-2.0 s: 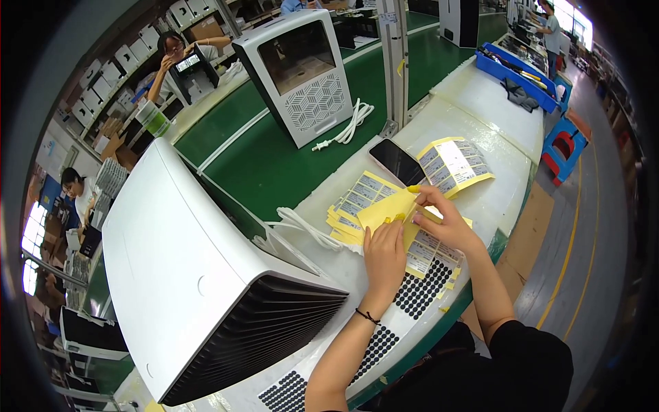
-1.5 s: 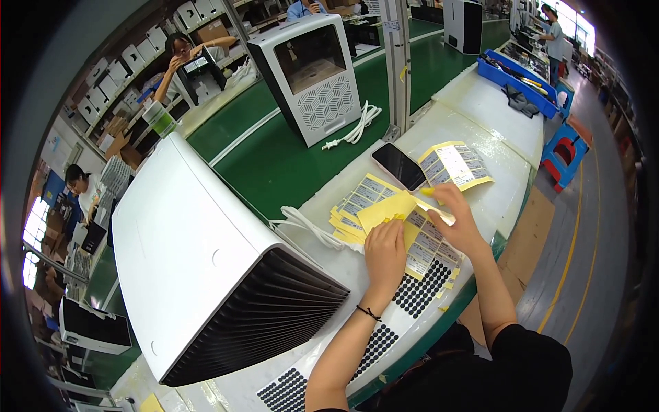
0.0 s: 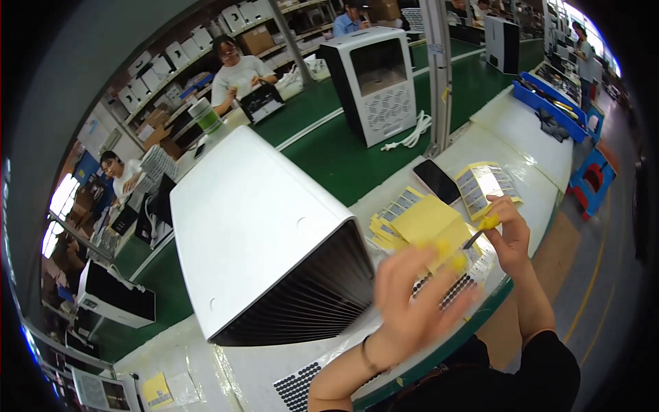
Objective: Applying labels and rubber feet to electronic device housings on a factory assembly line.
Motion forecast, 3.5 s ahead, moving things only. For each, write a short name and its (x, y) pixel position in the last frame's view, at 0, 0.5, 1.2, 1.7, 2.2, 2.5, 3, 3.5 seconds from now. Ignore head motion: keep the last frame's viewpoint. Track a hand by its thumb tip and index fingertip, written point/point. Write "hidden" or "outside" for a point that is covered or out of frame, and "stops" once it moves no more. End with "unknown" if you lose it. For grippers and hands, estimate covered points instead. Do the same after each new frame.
white appliance housing with black grille: (270, 245) (270, 245) (270, 245) (270, 245) (261, 254) (271, 267) (309, 322) (304, 329)
silver product label: (474, 238) (407, 240) (390, 216) (385, 222) (289, 188) (247, 205) (314, 322) (330, 324)
right hand: (482, 232)/(487, 226) (418, 231)/(417, 211) (388, 203)/(381, 158) (397, 204)/(387, 161) (260, 159)/(232, 105) (208, 203)/(183, 150) (274, 356)/(156, 256) (271, 343)/(170, 276)

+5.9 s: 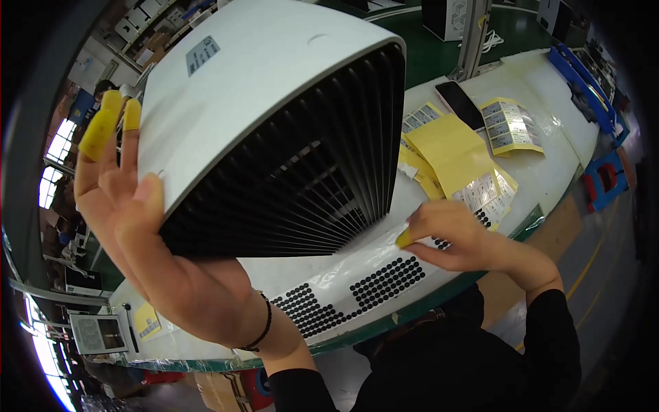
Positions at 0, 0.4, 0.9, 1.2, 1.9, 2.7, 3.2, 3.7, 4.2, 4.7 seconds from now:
white appliance housing with black grille: (273, 134) (263, 124) stops
black round rubber foot: hidden hidden hidden hidden (271, 71) (306, 86) (312, 93) (335, 79) stops
black round rubber foot: hidden hidden hidden hidden hidden (172, 225) (179, 208) (202, 192) (198, 198) (199, 198)
black round rubber foot: hidden hidden hidden hidden hidden (340, 89) (348, 96) outside (233, 16) (231, 15)
left hand: (130, 178)/(104, 129) (312, 337)/(303, 348) (387, 282)/(385, 260) (391, 282)/(398, 257) (373, 287)/(360, 262) (155, 233)/(72, 224) (169, 223)/(135, 196) (227, 244)/(170, 218) (239, 244)/(172, 230) (202, 259)/(142, 238)
right hand: (414, 249)/(406, 239) (411, 272)/(394, 267) (413, 259)/(402, 254) (434, 217)/(433, 211) (302, 55)/outside (367, 112)/(369, 103) (374, 114)/(373, 107) outside (237, 17)/(230, 0) (262, 10)/(236, 3)

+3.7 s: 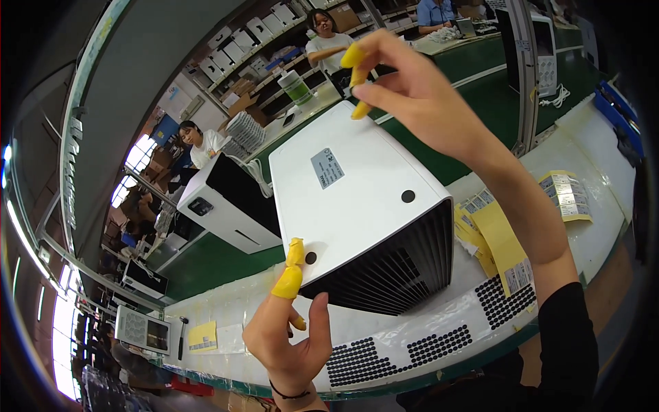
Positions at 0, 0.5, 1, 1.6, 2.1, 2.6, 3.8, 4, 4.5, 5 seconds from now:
white appliance housing with black grille: (360, 211) (360, 211) (360, 211) (360, 211) (360, 211) (360, 211) (354, 215) (357, 218) (340, 202) (343, 150)
black round rubber foot: (349, 92) (330, 115) (330, 118) (331, 113) (330, 121) (332, 119) (330, 119) (331, 119) (331, 119) hidden
black round rubber foot: hidden hidden hidden hidden hidden (248, 170) (279, 157) (277, 159) hidden hidden
left hand: (320, 296)/(289, 272) (330, 296)/(293, 280) (305, 302)/(264, 280) (256, 266)/(227, 249) (262, 259)/(243, 243) (249, 177)/(224, 161) (258, 168)/(259, 130) (265, 154)/(257, 132) (263, 150)/(270, 135) (247, 208)/(250, 191)
right hand: (363, 96)/(354, 65) (332, 114)/(324, 96) (353, 115)/(332, 104) (333, 111)/(320, 78) (344, 121)/(326, 109) (331, 119)/(321, 98) (326, 119)/(324, 101) (367, 108)/(366, 98) (382, 225)/(378, 133) (320, 69)/(344, 57)

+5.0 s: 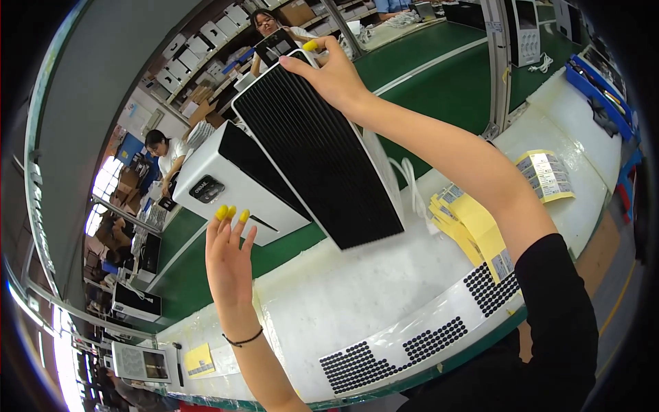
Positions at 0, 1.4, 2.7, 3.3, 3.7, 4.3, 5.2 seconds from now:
white appliance housing with black grille: (321, 154) (438, 91) stops
white appliance housing with black grille: (239, 185) (263, 170) (301, 233) (321, 269) (326, 268) stops
yellow label backing sheet: (482, 232) (482, 232) (482, 232) (482, 232) (499, 223) (498, 226) (486, 224)
left hand: (225, 227)/(225, 208) (206, 165)/(205, 185) (270, 304)/(268, 267) (356, 359)/(310, 327) (459, 340)/(471, 344) (484, 267)/(461, 248) (487, 269)/(493, 267)
right hand: (287, 66)/(311, 50) (341, 131)/(346, 151) (336, 152)/(319, 160) (479, 181)/(471, 163) (535, 229)/(543, 207) (529, 235)/(536, 209) (492, 260)/(495, 256)

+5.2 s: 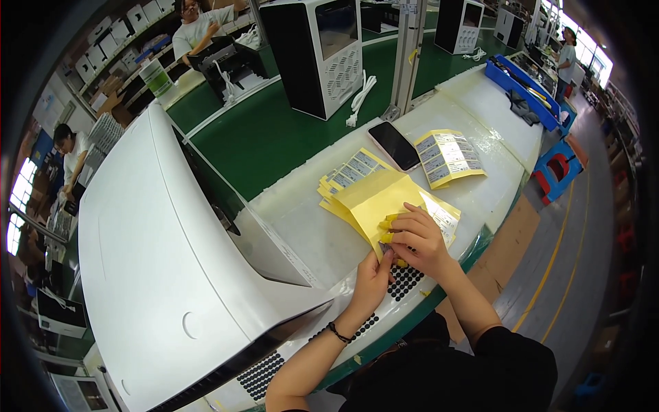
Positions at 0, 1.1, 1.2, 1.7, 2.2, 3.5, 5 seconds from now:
white appliance housing with black grille: (185, 268) (185, 268) (185, 268) (199, 274) (225, 317) (221, 336) (217, 343)
yellow label backing sheet: (383, 206) (355, 254) stops
silver product label: hidden (356, 150) (261, 154) (142, 214) (182, 324) (203, 338) (144, 204)
left hand: (390, 253)/(396, 250) (345, 389)/outside outside (141, 403)/(86, 311) outside outside outside
right hand: (394, 243)/(395, 238) (360, 102)/(330, 40) (219, 110)/(182, 38) (84, 224)/(77, 175) (109, 341)/(68, 273) (135, 349)/(64, 293) (117, 300)/(75, 283)

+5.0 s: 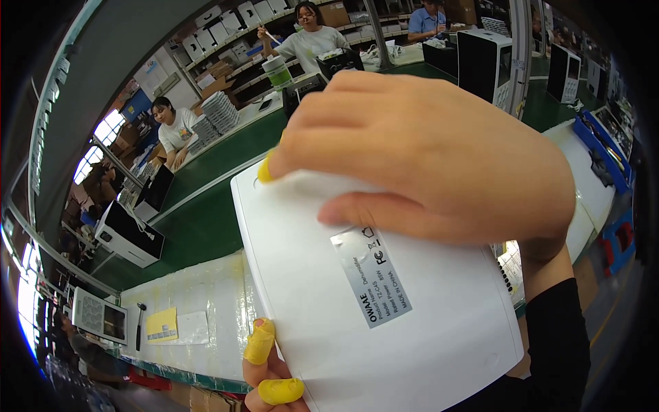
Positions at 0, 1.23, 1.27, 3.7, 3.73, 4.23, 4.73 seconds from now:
white appliance housing with black grille: (376, 283) (387, 200) (390, 199) (379, 200) stops
black round rubber foot: hidden hidden hidden hidden hidden (450, 192) (462, 200)
left hand: outside/(279, 376) (311, 203)/(273, 89) (309, 195)/(278, 86) (398, 340)/(399, 330) (399, 340)/(400, 329) (380, 356)/(367, 339) (260, 311)/(181, 291)
right hand: (340, 205)/(298, 174) (438, 242)/(435, 190) (438, 241)/(436, 190) (487, 280)/(492, 254) (489, 267)/(495, 236) (458, 201)/(443, 154) (486, 234)/(490, 214)

